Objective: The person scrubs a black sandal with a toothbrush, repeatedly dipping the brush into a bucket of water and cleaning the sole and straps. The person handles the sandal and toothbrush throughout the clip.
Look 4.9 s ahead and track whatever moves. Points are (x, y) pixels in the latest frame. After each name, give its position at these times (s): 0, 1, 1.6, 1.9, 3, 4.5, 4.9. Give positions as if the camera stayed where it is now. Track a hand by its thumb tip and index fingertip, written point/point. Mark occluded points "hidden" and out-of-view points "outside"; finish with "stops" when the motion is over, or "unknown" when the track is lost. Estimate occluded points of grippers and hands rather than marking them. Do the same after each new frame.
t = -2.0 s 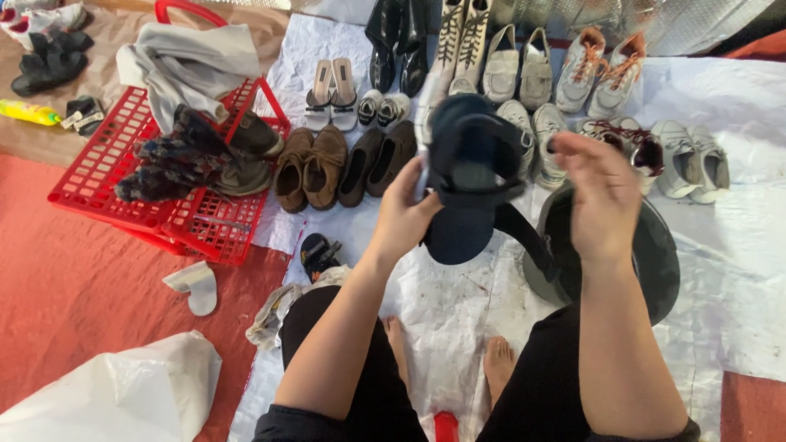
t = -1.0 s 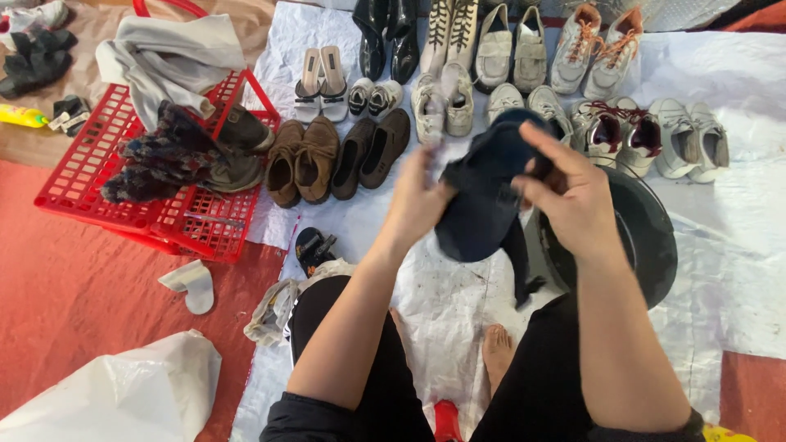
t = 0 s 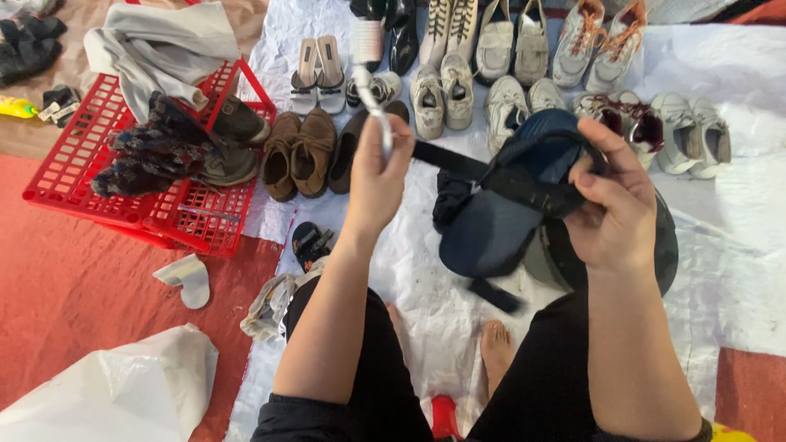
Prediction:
black strapped sandal: (516, 196) (478, 207) (459, 196) (449, 193) (469, 223) (572, 153) (586, 158)
white and purple toothbrush: (368, 93) (452, 153) (388, 97) (356, 104) (402, 108) (523, 230) (518, 242)
left hand: (408, 138)/(408, 135) (472, 199)/(466, 158) (445, 159)/(440, 149) (413, 135)/(409, 133) (451, 145)/(444, 139) (504, 238)/(498, 215) (573, 282)/(570, 263)
right hand: (586, 177)/(586, 124) (562, 211)/(556, 218) (516, 196)/(517, 164) (525, 212)/(518, 157) (552, 172)/(540, 169) (675, 158)/(659, 132) (660, 187)/(672, 125)

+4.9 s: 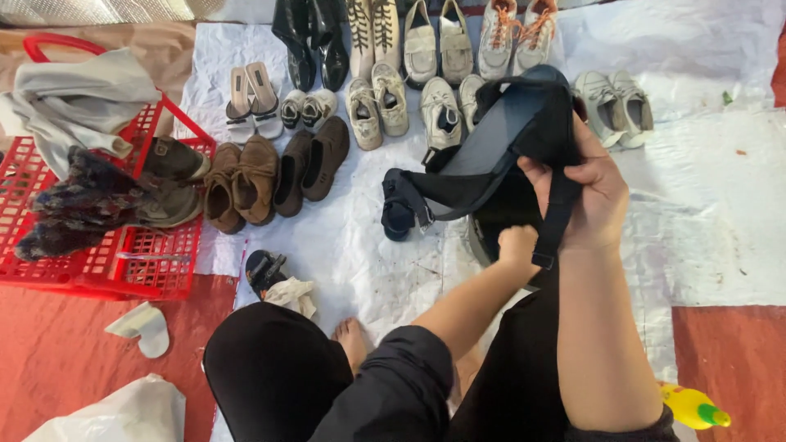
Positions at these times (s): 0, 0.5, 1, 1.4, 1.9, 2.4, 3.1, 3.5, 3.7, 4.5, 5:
black strapped sandal: (494, 147) (483, 140) (455, 122) (422, 136) (451, 134) (454, 113) (449, 130) (471, 109) (519, 77) (546, 66) (515, 85)
white and purple toothbrush: (470, 233) (465, 249) (337, 154) (269, 123) (296, 115) (467, 170) (465, 178) (480, 180) (497, 221) (493, 226) (470, 188)
left hand: (535, 263)/(529, 246) (443, 260)/(455, 254) (355, 158)/(362, 172) (327, 137)/(313, 143) (345, 135)/(343, 134) (441, 202)/(433, 202) (437, 215)/(428, 216) (458, 224)/(450, 228) (474, 253)/(455, 260) (472, 259)/(463, 269) (447, 229)/(436, 235)
right hand: (561, 165)/(561, 106) (542, 170)/(548, 95) (517, 167)/(530, 108) (523, 125)/(495, 110) (524, 149)/(583, 78) (553, 126)/(541, 99) (539, 132)/(532, 112) (569, 131)/(518, 110) (602, 123)/(555, 87) (622, 115)/(590, 84) (604, 115)/(544, 92)

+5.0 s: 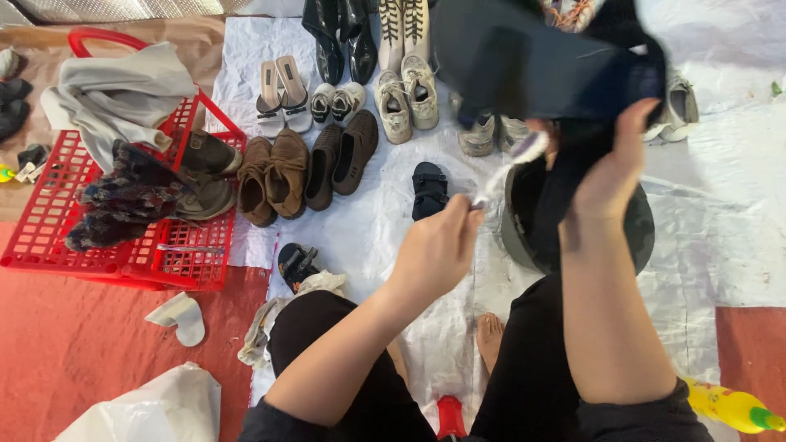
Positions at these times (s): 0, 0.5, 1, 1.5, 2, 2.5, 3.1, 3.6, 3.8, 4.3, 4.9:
black strapped sandal: (553, 68) (547, 66) (422, 113) (451, 114) (420, 124) (442, 128) (461, 99) (430, 120) (473, 98) (474, 97) (447, 121)
white and purple toothbrush: (501, 176) (519, 199) (314, 143) (350, 146) (313, 133) (345, 136) (490, 154) (483, 127) (489, 164) (493, 155) (505, 156)
left hand: (477, 217)/(465, 223) (488, 237)/(487, 242) (404, 139)/(373, 142) (418, 145)/(394, 143) (385, 135)/(366, 135) (389, 140)/(387, 154) (461, 196)/(455, 181) (467, 179)/(451, 187) (469, 214)/(457, 222) (475, 204)/(465, 211) (487, 204)/(471, 210)
right hand: (650, 96)/(582, 75) (639, 96)/(612, 60) (490, 128)/(502, 109) (524, 126)/(541, 110) (487, 161)/(487, 150) (561, 117)/(518, 110) (605, 113)/(535, 89) (553, 128)/(497, 120) (608, 113)/(544, 89) (599, 122)/(533, 99) (588, 129)/(542, 116)

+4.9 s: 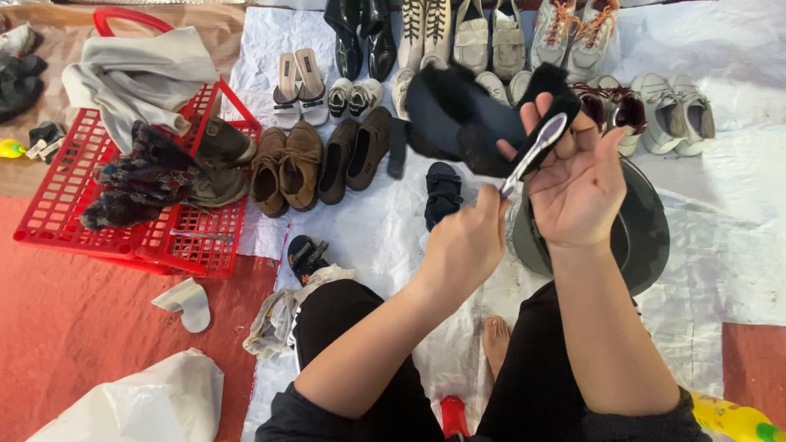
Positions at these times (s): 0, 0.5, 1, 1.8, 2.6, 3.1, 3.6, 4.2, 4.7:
black strapped sandal: (473, 120) (529, 94) (475, 178) (485, 168) (470, 168) (480, 165) (472, 163) stops
white and purple toothbrush: (527, 160) (451, 134) (431, 121) (531, 151) (505, 145) (446, 130) (488, 143) (477, 155) (431, 120)
left hand: (506, 206)/(489, 212) (482, 181)/(464, 196) (486, 169)/(469, 164) (478, 179)/(477, 177) (477, 173)/(481, 173) (462, 178)/(455, 168) (482, 169)/(483, 167) (479, 193)/(485, 196) (467, 159)/(458, 126)
right hand: (617, 136)/(571, 121) (677, 123)/(625, 98) (518, 157)/(519, 143) (500, 170)/(501, 167) (506, 166)/(510, 161) (511, 161)/(516, 153) (514, 161)/(518, 155) (501, 161)/(508, 154) (516, 172)/(526, 153)

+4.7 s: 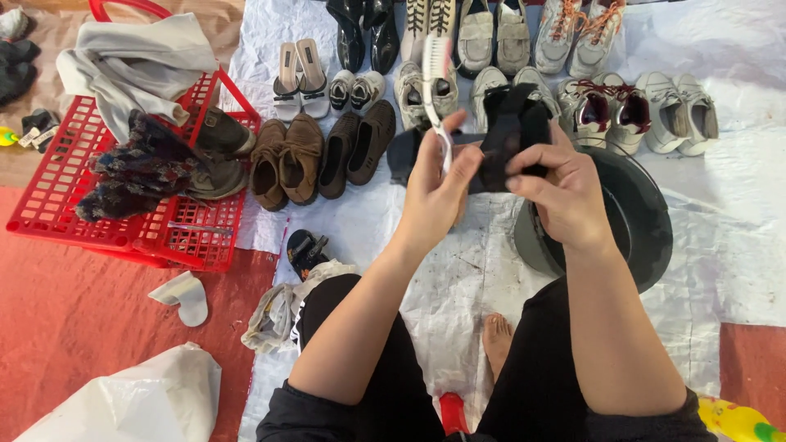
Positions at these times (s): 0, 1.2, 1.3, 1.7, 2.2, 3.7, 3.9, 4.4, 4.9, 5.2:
black strapped sandal: (476, 153) (468, 216) (460, 213) (474, 150) (489, 116) (522, 86) (567, 67) (616, 84) (501, 101) (494, 105)
white and purple toothbrush: (434, 113) (451, 112) (455, 106) (410, 92) (495, 136) (546, 170) (438, 116) (384, 224) (518, 143) (532, 135)
left hand: (470, 153)/(461, 120) (475, 162)/(473, 168) (478, 155)/(475, 164) (421, 142)/(435, 144) (482, 178)/(465, 186) (515, 200)/(501, 202) (433, 157)/(442, 168) (374, 237)/(365, 248) (487, 177)/(479, 178) (506, 173)/(488, 182)
right hand: (519, 168)/(529, 149) (488, 207)/(481, 160) (480, 233)/(473, 162) (493, 177)/(510, 136) (529, 158)/(555, 119) (563, 140)/(601, 108) (604, 132)/(637, 93) (706, 119)/(679, 88) (566, 147)/(586, 145) (542, 145)/(568, 130)

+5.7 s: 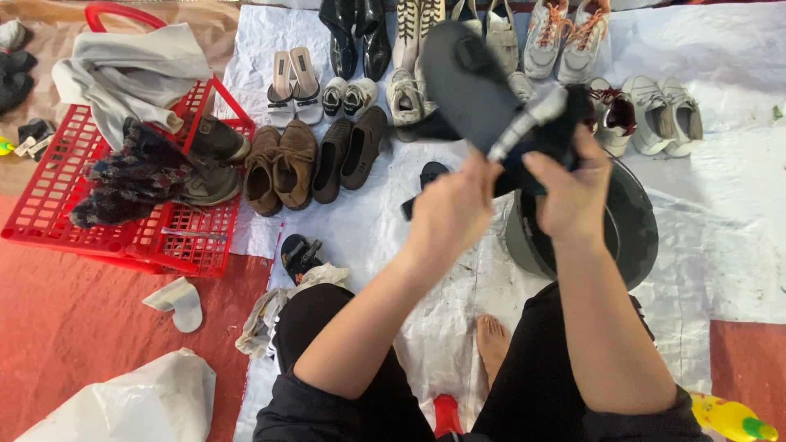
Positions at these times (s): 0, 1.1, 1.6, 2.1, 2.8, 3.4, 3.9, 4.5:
black strapped sandal: (491, 104) (538, 95) (522, 97) (493, 102) (568, 77) (623, 67) (605, 68) (579, 90)
white and purple toothbrush: (516, 133) (558, 167) (554, 157) (529, 133) (558, 151) (555, 180) (513, 129) hidden
left hand: (500, 170)/(482, 184) (531, 205)/(509, 210) (529, 194)/(507, 202) (509, 180)/(493, 193) (526, 191)/(503, 200) (528, 207)/(511, 202) (487, 171)/(483, 169) (403, 255)/(406, 254)
right hand: (518, 160)/(550, 129) (574, 145)/(603, 126) (554, 163)/(589, 130) (528, 164)/(559, 129) (626, 140)/(638, 106) (662, 141)/(690, 99) (628, 137)/(669, 98) (644, 132)/(649, 102)

